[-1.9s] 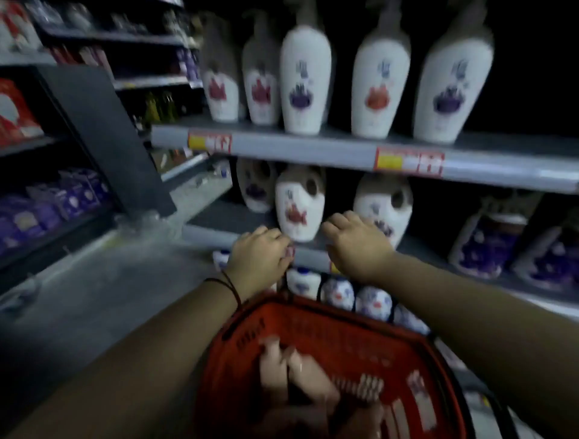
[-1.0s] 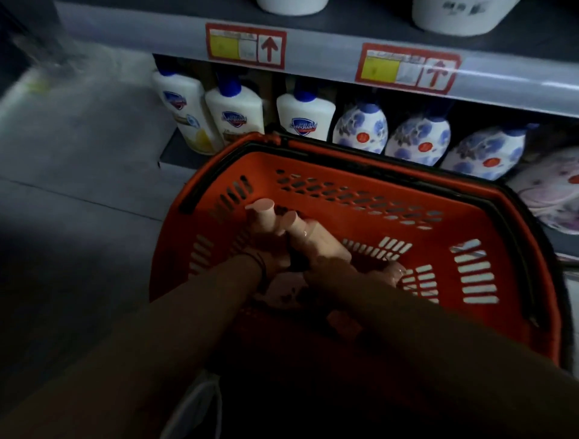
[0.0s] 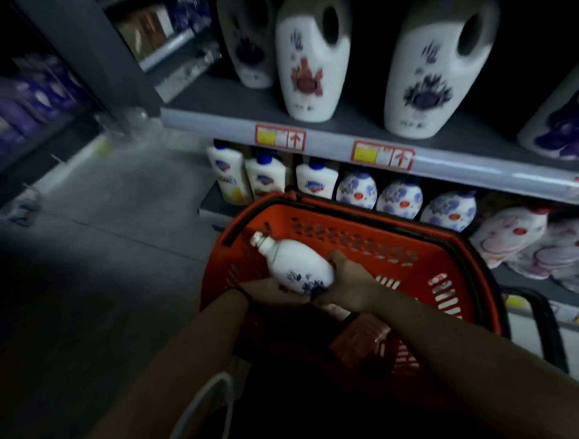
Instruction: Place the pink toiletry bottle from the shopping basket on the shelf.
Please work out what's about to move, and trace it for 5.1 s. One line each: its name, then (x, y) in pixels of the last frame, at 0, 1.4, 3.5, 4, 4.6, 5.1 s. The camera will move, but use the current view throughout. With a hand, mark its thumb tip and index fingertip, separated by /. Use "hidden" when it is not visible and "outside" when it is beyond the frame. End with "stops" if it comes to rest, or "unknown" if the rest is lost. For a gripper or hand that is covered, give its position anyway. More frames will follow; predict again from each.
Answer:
small white pump bottle with purple flowers: (297, 266) outside hidden hidden hidden hidden
pink pump bottle: hidden hidden (314, 265) (341, 227) hidden hidden
left hand: (303, 294)/(302, 285) outside (319, 279)/(315, 277) (338, 219)/(325, 208) unknown
right hand: (316, 297)/(326, 264) outside (322, 280)/(331, 265) (336, 258)/(350, 213) unknown

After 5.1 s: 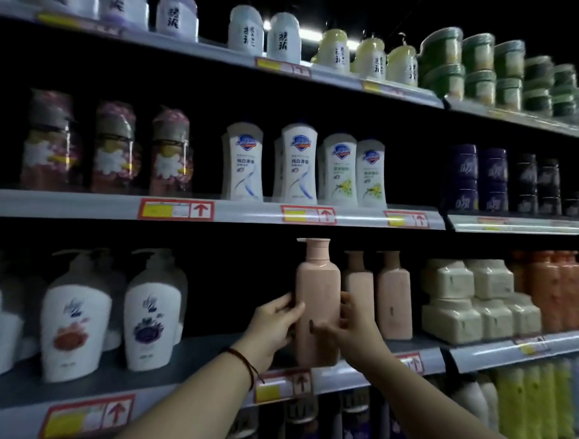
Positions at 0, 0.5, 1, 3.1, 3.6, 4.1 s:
left hand: (304, 306)/(300, 289) (305, 325)/(296, 292) (288, 343)/(289, 318) outside outside outside
right hand: (315, 328)/(328, 300) (313, 320)/(326, 295) (314, 346)/(316, 324) outside outside outside

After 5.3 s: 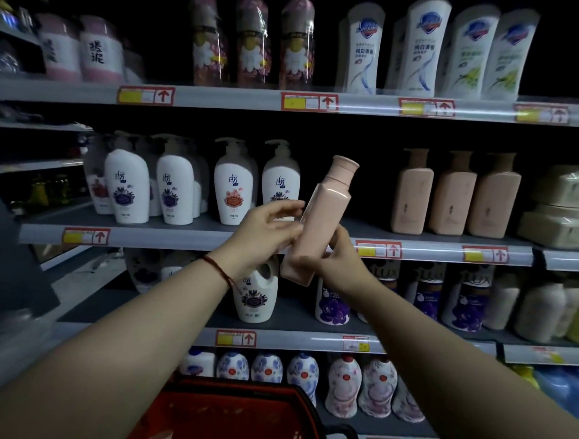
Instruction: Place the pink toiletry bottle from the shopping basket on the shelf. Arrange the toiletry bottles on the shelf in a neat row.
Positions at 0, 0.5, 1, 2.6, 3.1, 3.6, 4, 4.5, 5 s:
pink pump bottle: (318, 224) (310, 213) (349, 205) (374, 194) stops
pink pump bottle: outside outside outside outside outside outside outside (203, 333) (303, 210)
left hand: (304, 227)/(308, 203) (312, 242)/(294, 217) (346, 229)/(337, 209) (238, 321)/(237, 310) unknown
right hand: (294, 259)/(319, 222) (311, 247)/(319, 202) (338, 237)/(357, 214) (260, 312)/(263, 293) outside outside outside/(185, 434) (207, 340)/(215, 328) (303, 237)/(316, 198)

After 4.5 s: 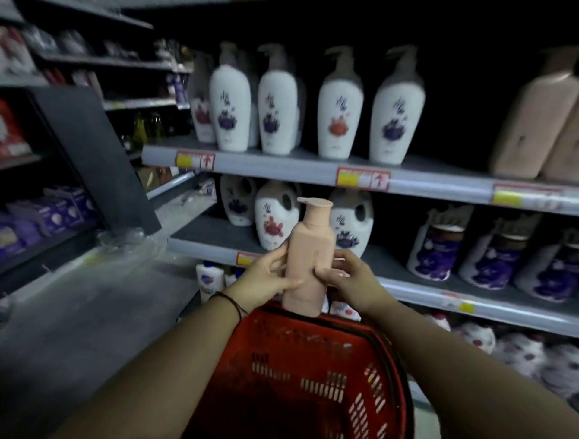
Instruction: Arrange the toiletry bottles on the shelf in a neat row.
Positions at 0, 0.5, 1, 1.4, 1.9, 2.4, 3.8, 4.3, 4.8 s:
pink pump bottle: (567, 149) (567, 149) (567, 149) (567, 149) (567, 149) (567, 149) outside outside outside
pink pump bottle: (308, 262) (446, 134) (475, 117) (458, 127) (468, 121) stops
left hand: (300, 283)/(295, 242) (439, 159)/(421, 109) (467, 137)/(456, 94) (456, 141)/(444, 106) (482, 145)/(475, 101) (509, 152)/(503, 117) (576, 162)/(571, 127) (569, 169)/outside (475, 147)/(466, 107)
right hand: (315, 269)/(320, 260) (447, 166)/(469, 117) (473, 153)/(516, 97) (466, 156)/(484, 128) (520, 160)/(576, 113) (518, 162)/(553, 127) (578, 159)/outside (571, 156)/outside (573, 157)/outside

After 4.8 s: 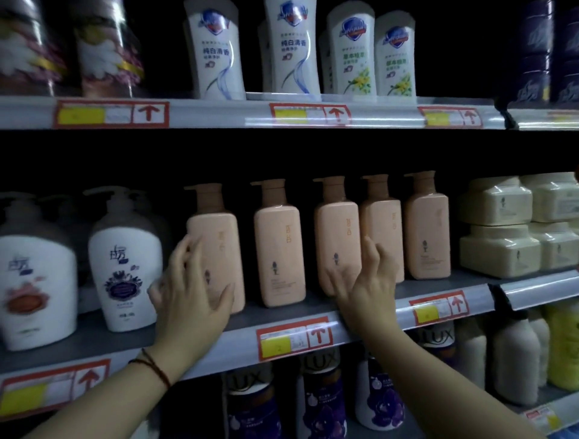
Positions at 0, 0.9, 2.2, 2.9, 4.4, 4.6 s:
pink pump bottle: (337, 243) (309, 251) stops
pink pump bottle: (215, 255) (233, 251) (254, 253) stops
large white pump bottle with purple flowers: (126, 268) (126, 268) (126, 268) (134, 259) (149, 262) (151, 264)
left hand: (228, 284)/(200, 241) (240, 286)/(181, 236) (107, 313)/(77, 268) (104, 317)/(87, 266) (65, 319)/outside (67, 318)/outside
right hand: (326, 272)/(362, 235) (261, 283)/(300, 240) (184, 302)/(190, 254) (103, 314)/(158, 261) (100, 323)/(160, 258) (104, 323)/(168, 252)

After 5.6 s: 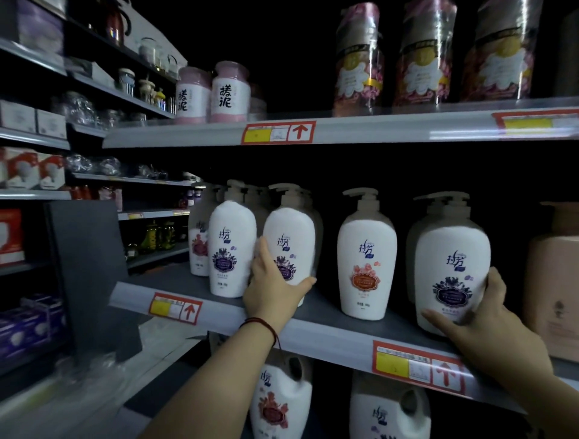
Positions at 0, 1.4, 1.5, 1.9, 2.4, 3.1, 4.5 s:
white handled jug with red flowers: (282, 396) (282, 396) (282, 396) (282, 396) (280, 385) (272, 385) (269, 385)
left hand: (314, 279)/(262, 236) (263, 391)/(247, 360) (275, 406)/(258, 370) (274, 435)/(237, 383) (272, 434)/(255, 397) outside/(247, 394) outside/(352, 426)
right hand: (425, 311)/(488, 266) (449, 304)/(496, 275) (437, 332)/(476, 295) outside/(322, 414) outside/(303, 405) outside/(331, 434) outside

